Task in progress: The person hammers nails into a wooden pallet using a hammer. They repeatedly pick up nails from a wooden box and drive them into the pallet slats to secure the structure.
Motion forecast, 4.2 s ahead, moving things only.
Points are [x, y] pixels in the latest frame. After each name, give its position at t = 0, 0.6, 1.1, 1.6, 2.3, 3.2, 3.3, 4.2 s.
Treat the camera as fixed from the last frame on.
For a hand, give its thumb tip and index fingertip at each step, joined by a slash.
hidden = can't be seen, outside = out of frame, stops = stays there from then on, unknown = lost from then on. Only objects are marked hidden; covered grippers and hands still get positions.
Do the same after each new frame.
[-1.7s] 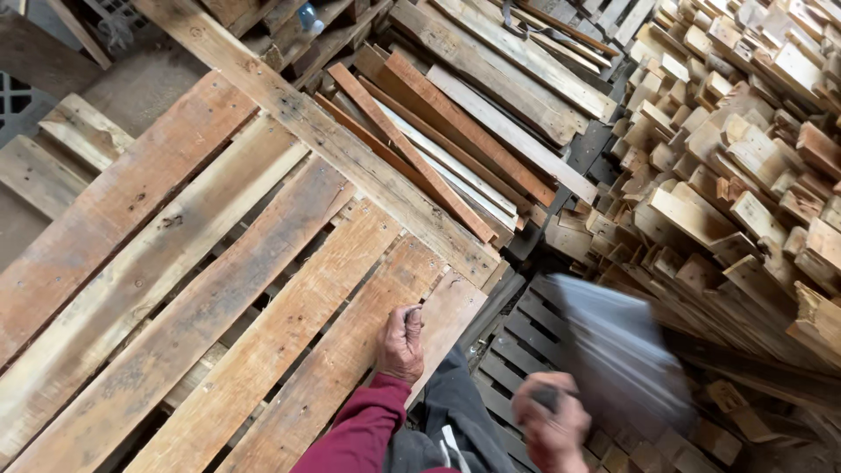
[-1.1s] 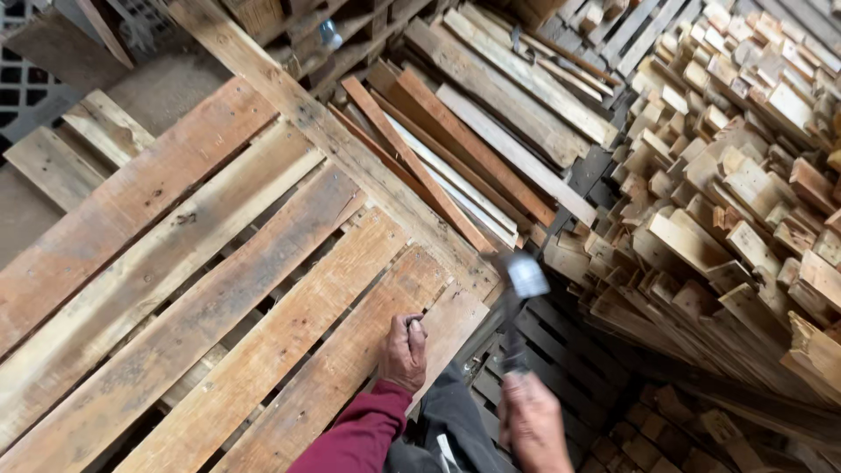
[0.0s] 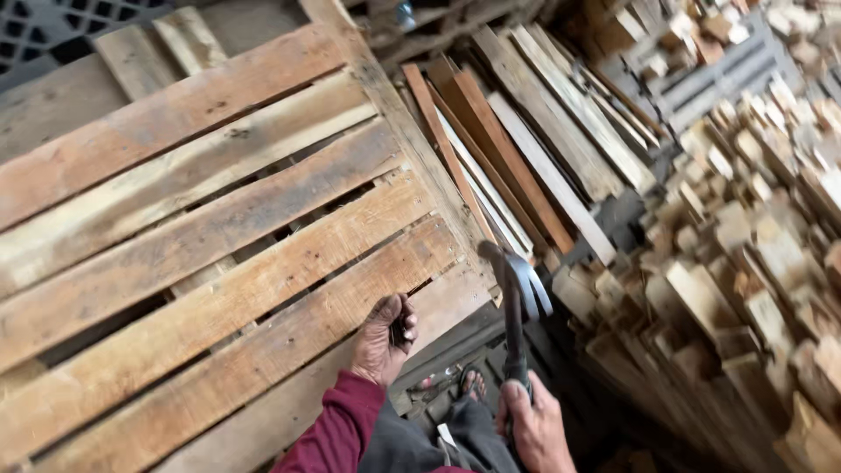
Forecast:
claw hammer: [514, 322] [516, 322] [511, 336] [502, 331] [773, 403] [565, 293] [645, 333] [502, 315]
handful of nails: [398, 330] [444, 334] [437, 298] [444, 304] [378, 302] [386, 300] [384, 298] [340, 305]
left hand: [393, 299]/[401, 299] [435, 302]/[446, 306] [463, 282]/[459, 276] [463, 293]/[461, 281] [382, 279]/[379, 277] [391, 283]/[389, 283] [391, 285]/[388, 282] [356, 281]/[359, 283]
right hand: [511, 385]/[509, 401] [520, 373]/[519, 377] [520, 381]/[522, 394] [519, 388]/[527, 398] [668, 415]/[630, 402] [560, 365]/[554, 373] [570, 371]/[559, 364] [508, 335]/[505, 339]

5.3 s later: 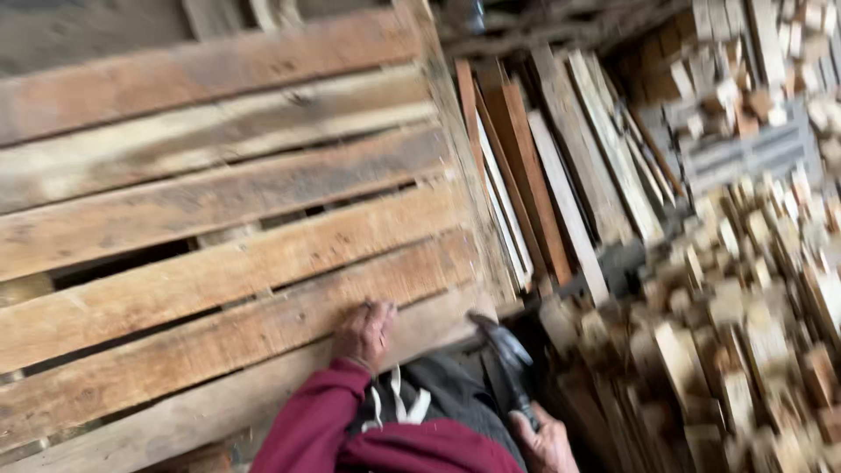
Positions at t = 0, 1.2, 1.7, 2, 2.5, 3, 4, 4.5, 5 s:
left hand: [395, 305]/[391, 299] outside outside outside outside outside outside outside outside
right hand: [506, 398]/[511, 400] outside outside outside outside outside outside outside outside

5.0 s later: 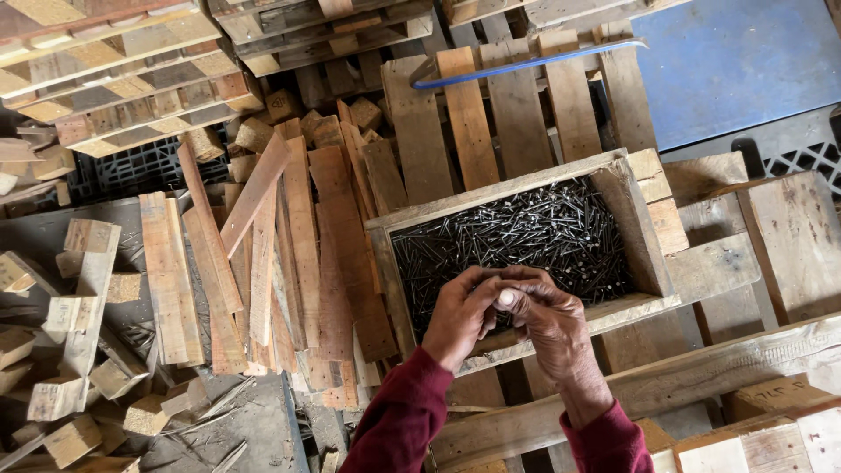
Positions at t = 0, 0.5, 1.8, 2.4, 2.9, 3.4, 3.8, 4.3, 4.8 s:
handful of nails: [495, 305] [461, 309] [491, 262] [437, 280] [466, 276] [444, 297] [483, 297] [459, 344] [527, 329]
left hand: [495, 280]/[504, 288] [468, 307]/[474, 297] [484, 211]/[497, 243] [413, 244]/[439, 263] [425, 244]/[462, 260] [423, 250]/[449, 264] [469, 260]/[488, 271] [443, 283]/[466, 300] [544, 337]/[538, 342]
right hand: [508, 298]/[506, 288] [492, 278]/[478, 275] [502, 279]/[500, 271] [501, 276]/[506, 278] [478, 296]/[478, 286] [489, 259]/[482, 258] [493, 285]/[491, 278] [510, 301]/[516, 292] [557, 335]/[553, 327]

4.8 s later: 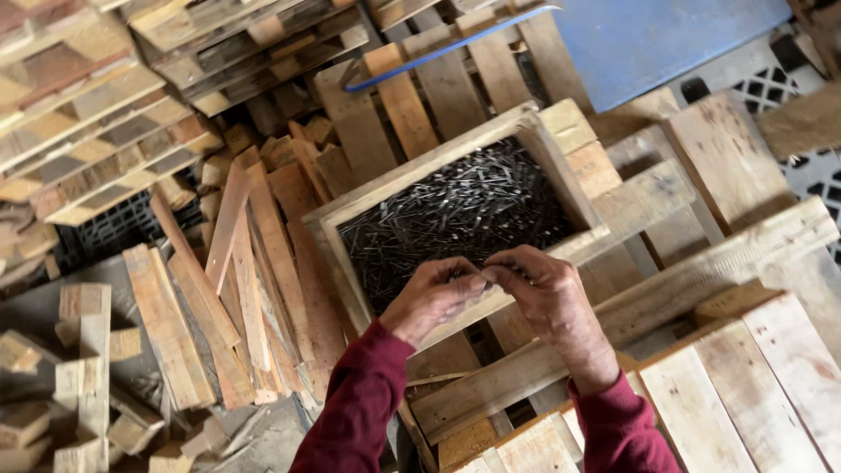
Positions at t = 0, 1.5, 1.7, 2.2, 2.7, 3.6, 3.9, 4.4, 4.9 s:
claw hammer: hidden [699, 471] outside [740, 431] outside outside outside outside outside
handful of nails: [465, 276] [727, 370] [725, 370] [739, 373] [682, 360] [691, 363] [685, 360] [641, 349] [673, 350]
left hand: [480, 279]/[479, 286] [754, 355]/[759, 349] [750, 357]/[756, 348] [771, 359]/[778, 352] [733, 373]/[689, 348] [742, 363]/[718, 347] [728, 363]/[716, 348] [667, 357]/[657, 341] [714, 358]/[689, 343]
right hand: [491, 274]/[486, 267] outside outside outside outside outside outside outside outside

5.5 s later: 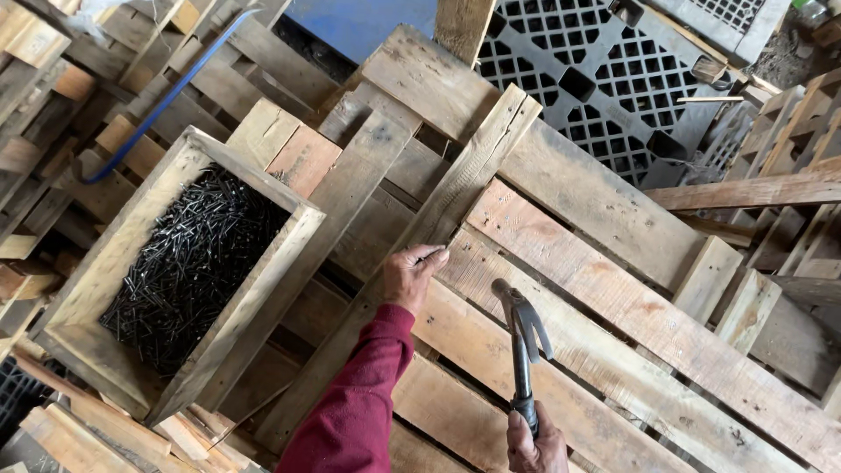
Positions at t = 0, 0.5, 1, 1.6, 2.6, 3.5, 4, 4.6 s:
claw hammer: [520, 357] [711, 371] [703, 364] [522, 305] [507, 336] [506, 341] [505, 314] [713, 344]
handful of nails: [423, 259] [417, 253] [401, 251] [382, 251] [431, 293] [423, 261] [434, 276] [383, 250]
left hand: [456, 239]/[457, 230] [453, 235]/[453, 230] [420, 226]/[414, 224] [392, 217]/[402, 231] [428, 257]/[428, 263] [448, 241]/[452, 240] [460, 249]/[464, 237] [386, 220]/[374, 216]
right hand: [511, 402]/[509, 402] [574, 371]/[565, 367] [592, 357]/[573, 353] [532, 345]/[530, 358] [511, 389]/[511, 405] [511, 392]/[505, 403] [521, 380]/[519, 393] [648, 358]/[603, 364]

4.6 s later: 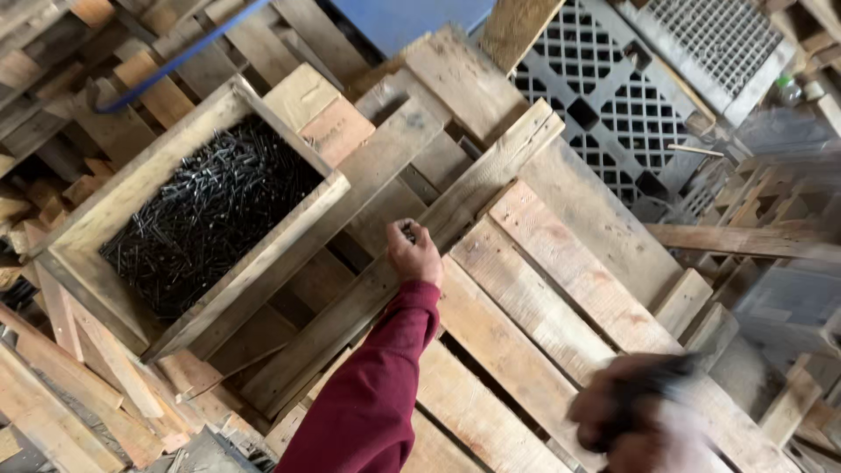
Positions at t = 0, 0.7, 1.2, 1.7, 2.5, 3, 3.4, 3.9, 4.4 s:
claw hammer: [696, 355] [799, 427] [813, 419] [761, 420] [539, 306] [524, 350] [494, 363] [523, 336] [525, 346]
handful of nails: [410, 233] [403, 230] [404, 232] [405, 231] [412, 269] [416, 295] [431, 276] [421, 277] [403, 291]
left hand: [418, 205]/[407, 199] [409, 197]/[404, 199] [408, 200]/[406, 199] [411, 198]/[410, 208] [419, 198]/[419, 205] [431, 256]/[430, 260] [453, 252]/[454, 243] [442, 258]/[443, 248] [433, 276]/[424, 274]
right hand: [639, 361]/[597, 363] [663, 367]/[630, 357] [660, 342]/[636, 330] [635, 353]/[617, 343] [528, 362]/[527, 361] [509, 402]/[500, 394] [493, 410]/[488, 409] [513, 399]/[502, 394] [512, 398]/[496, 406]

